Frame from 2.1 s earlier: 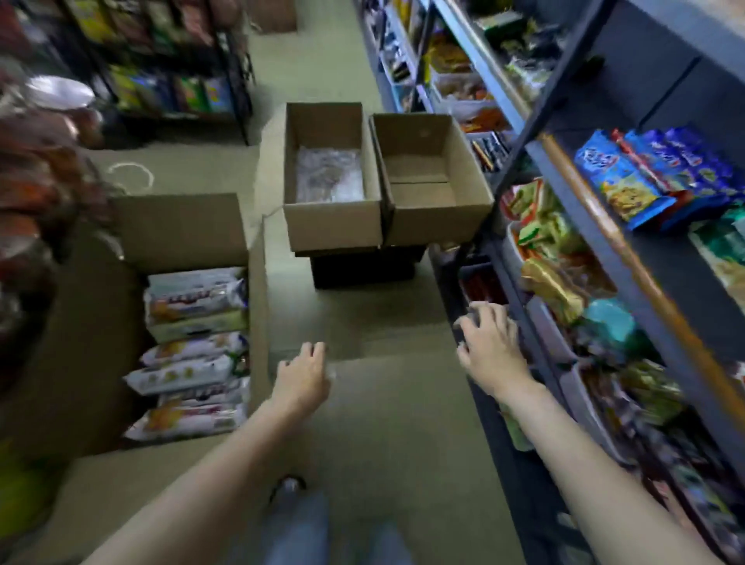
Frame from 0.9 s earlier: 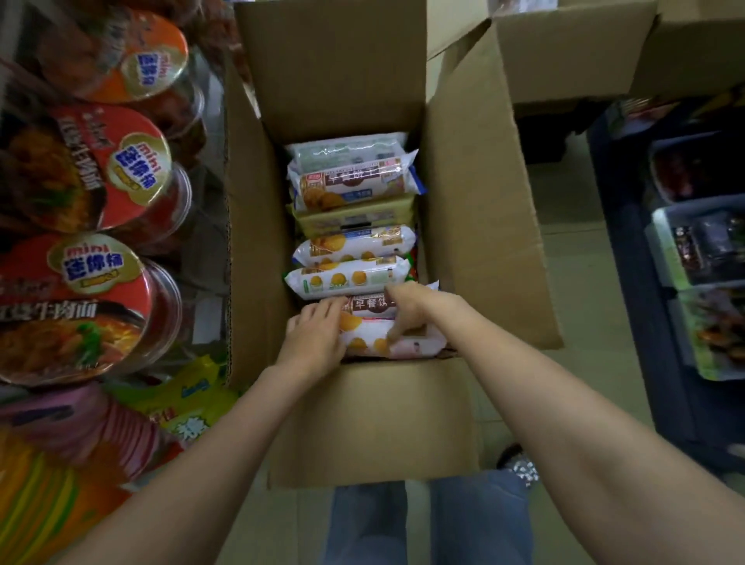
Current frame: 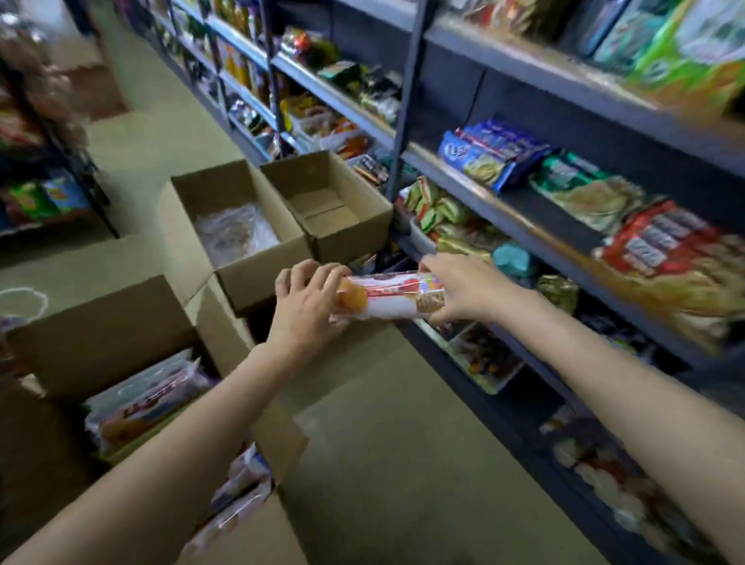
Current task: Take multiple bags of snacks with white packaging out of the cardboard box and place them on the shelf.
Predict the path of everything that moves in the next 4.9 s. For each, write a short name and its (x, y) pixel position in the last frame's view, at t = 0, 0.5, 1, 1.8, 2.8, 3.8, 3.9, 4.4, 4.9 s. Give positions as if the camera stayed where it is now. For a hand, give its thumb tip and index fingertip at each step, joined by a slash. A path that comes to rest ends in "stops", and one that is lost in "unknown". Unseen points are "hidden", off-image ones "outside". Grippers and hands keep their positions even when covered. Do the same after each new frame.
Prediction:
white biscuit pack with red trim: (388, 296) outside outside outside hidden hidden hidden outside outside
white biscuit pack with blue trim: (224, 482) (224, 482) (224, 482) (224, 482) (224, 482) (196, 418) (231, 363) (711, 392) outside
left hand: (348, 324)/(345, 271) (715, 341)/(703, 303) outside outside (216, 490)/(202, 489) (169, 448)/(153, 426) (191, 408)/(173, 379) (572, 393)/(575, 355) outside
right hand: (424, 318)/(421, 277) outside outside outside (350, 437)/(331, 407) (231, 407)/(227, 390) (265, 349)/(257, 323) outside outside

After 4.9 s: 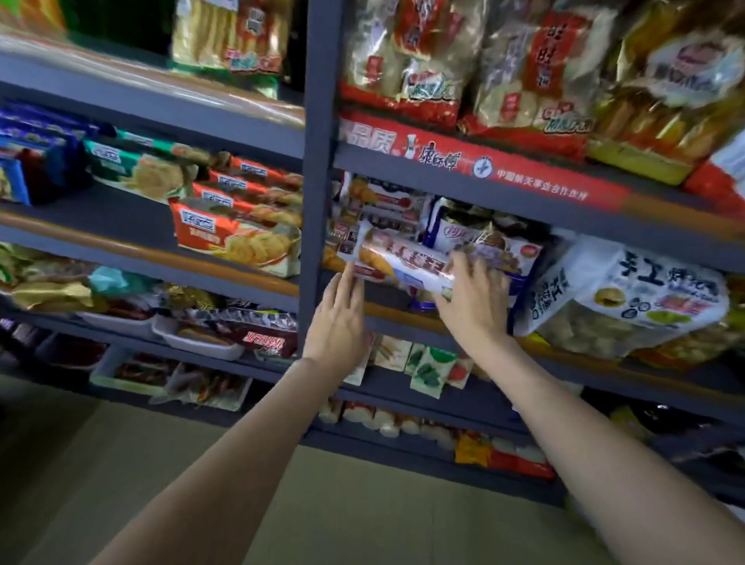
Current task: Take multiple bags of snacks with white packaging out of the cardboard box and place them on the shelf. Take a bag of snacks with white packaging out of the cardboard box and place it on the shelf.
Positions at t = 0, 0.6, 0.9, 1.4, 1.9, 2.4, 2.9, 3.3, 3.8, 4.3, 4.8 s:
white biscuit pack with blue trim: (405, 261) (373, 222) (375, 221) (372, 197) stops
white biscuit pack with green trim: outside outside outside outside outside outside outside outside outside (396, 296) (372, 224)
left hand: (363, 314)/(360, 266) (369, 240)/(363, 202) (371, 239)/(372, 208) (364, 304)/(370, 278) outside unknown
right hand: (437, 287)/(456, 251) (403, 229)/(401, 189) (398, 229)/(402, 200) (388, 271)/(385, 246) outside unknown

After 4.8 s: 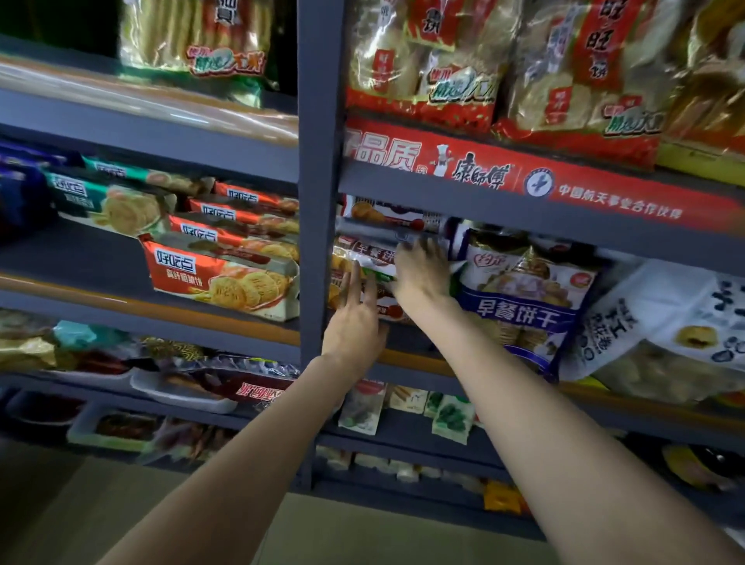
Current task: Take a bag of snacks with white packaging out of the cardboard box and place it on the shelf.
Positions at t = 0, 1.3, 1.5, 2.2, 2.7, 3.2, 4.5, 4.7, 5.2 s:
white biscuit pack with blue trim: hidden hidden hidden hidden hidden outside (380, 268) stops
left hand: (379, 315)/(369, 263) outside unknown
right hand: (398, 278)/(403, 238) outside outside unknown

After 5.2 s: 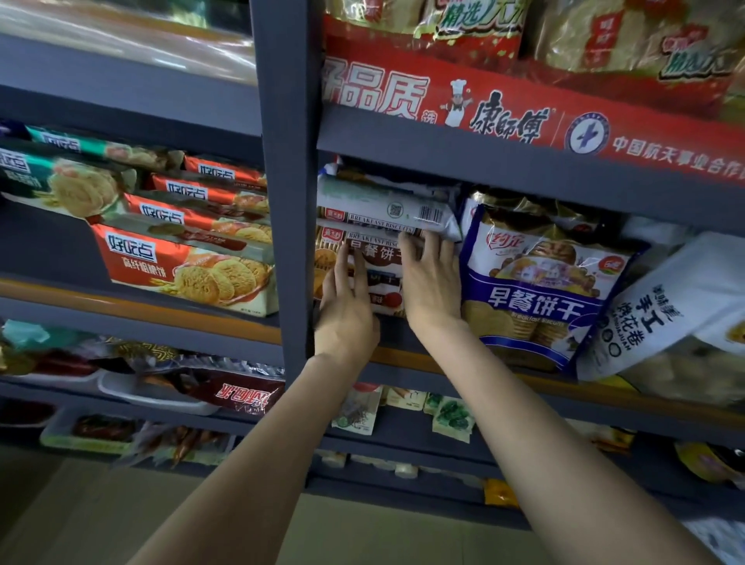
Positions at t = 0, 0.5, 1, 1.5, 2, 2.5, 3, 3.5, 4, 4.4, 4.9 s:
white biscuit pack with blue trim: (375, 250) (374, 259) (387, 264) stops
white biscuit pack with blue trim: hidden hidden hidden hidden hidden hidden hidden (468, 370) (382, 306) (378, 318) (380, 320)
left hand: (369, 303)/(351, 245) (363, 331)/(354, 272) (170, 503)/(177, 442) unknown
right hand: (414, 272)/(409, 225) (426, 288)/(418, 235) (306, 418)/(281, 376) unknown

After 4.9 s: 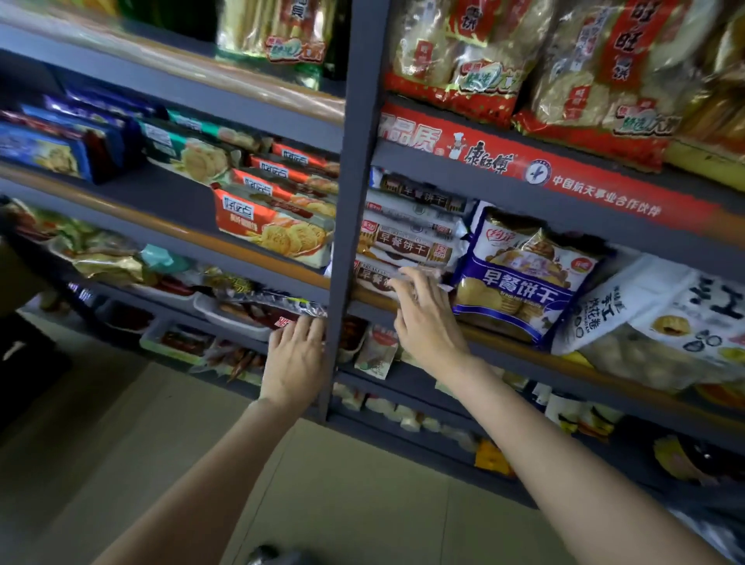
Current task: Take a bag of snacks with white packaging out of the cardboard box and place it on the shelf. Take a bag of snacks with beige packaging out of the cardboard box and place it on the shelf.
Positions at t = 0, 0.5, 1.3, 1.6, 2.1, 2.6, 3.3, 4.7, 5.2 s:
white biscuit pack with red trim: hidden hidden outside outside outside (212, 341) (402, 311) (396, 262) (401, 264)
left hand: (320, 348)/(320, 334) outside outside outside outside (100, 416)/(81, 306) (343, 329)/(374, 281) (384, 264)/(395, 242) (381, 260)/(389, 241)
right hand: (404, 320)/(393, 289) outside outside outside outside (208, 387)/(221, 326) (430, 363)/(444, 300) (421, 235)/(420, 226) (411, 232)/(415, 220)

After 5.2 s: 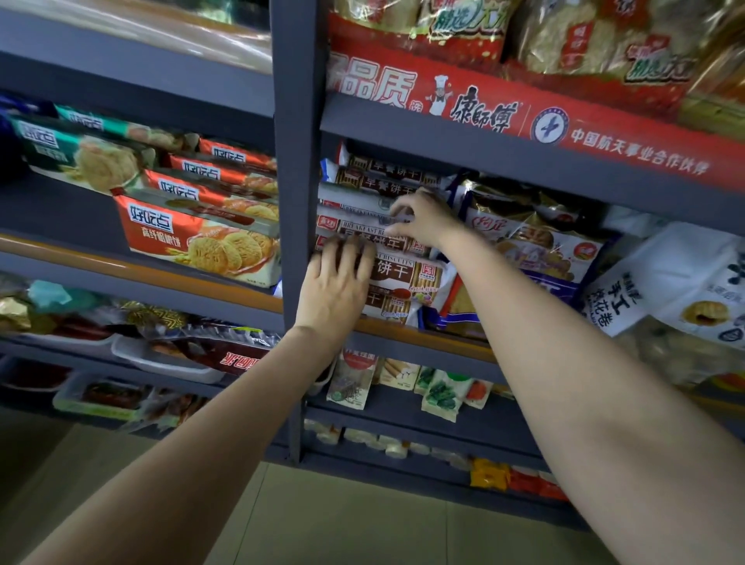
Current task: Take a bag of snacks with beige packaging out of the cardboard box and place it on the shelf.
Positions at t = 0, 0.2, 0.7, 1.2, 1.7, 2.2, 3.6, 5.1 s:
white biscuit pack with red trim: (375, 271) (372, 270) (394, 230) (373, 206) (378, 210) hidden hidden hidden
left hand: (352, 268)/(359, 244) (354, 272)/(360, 249) (357, 246)/(383, 200) (349, 277)/(357, 236) (349, 320)/(362, 279) outside unknown
right hand: (384, 231)/(388, 217) (394, 232)/(387, 222) (439, 267)/(453, 210) (420, 226)/(416, 182) (429, 247)/(424, 209) (47, 489)/(10, 445) unknown

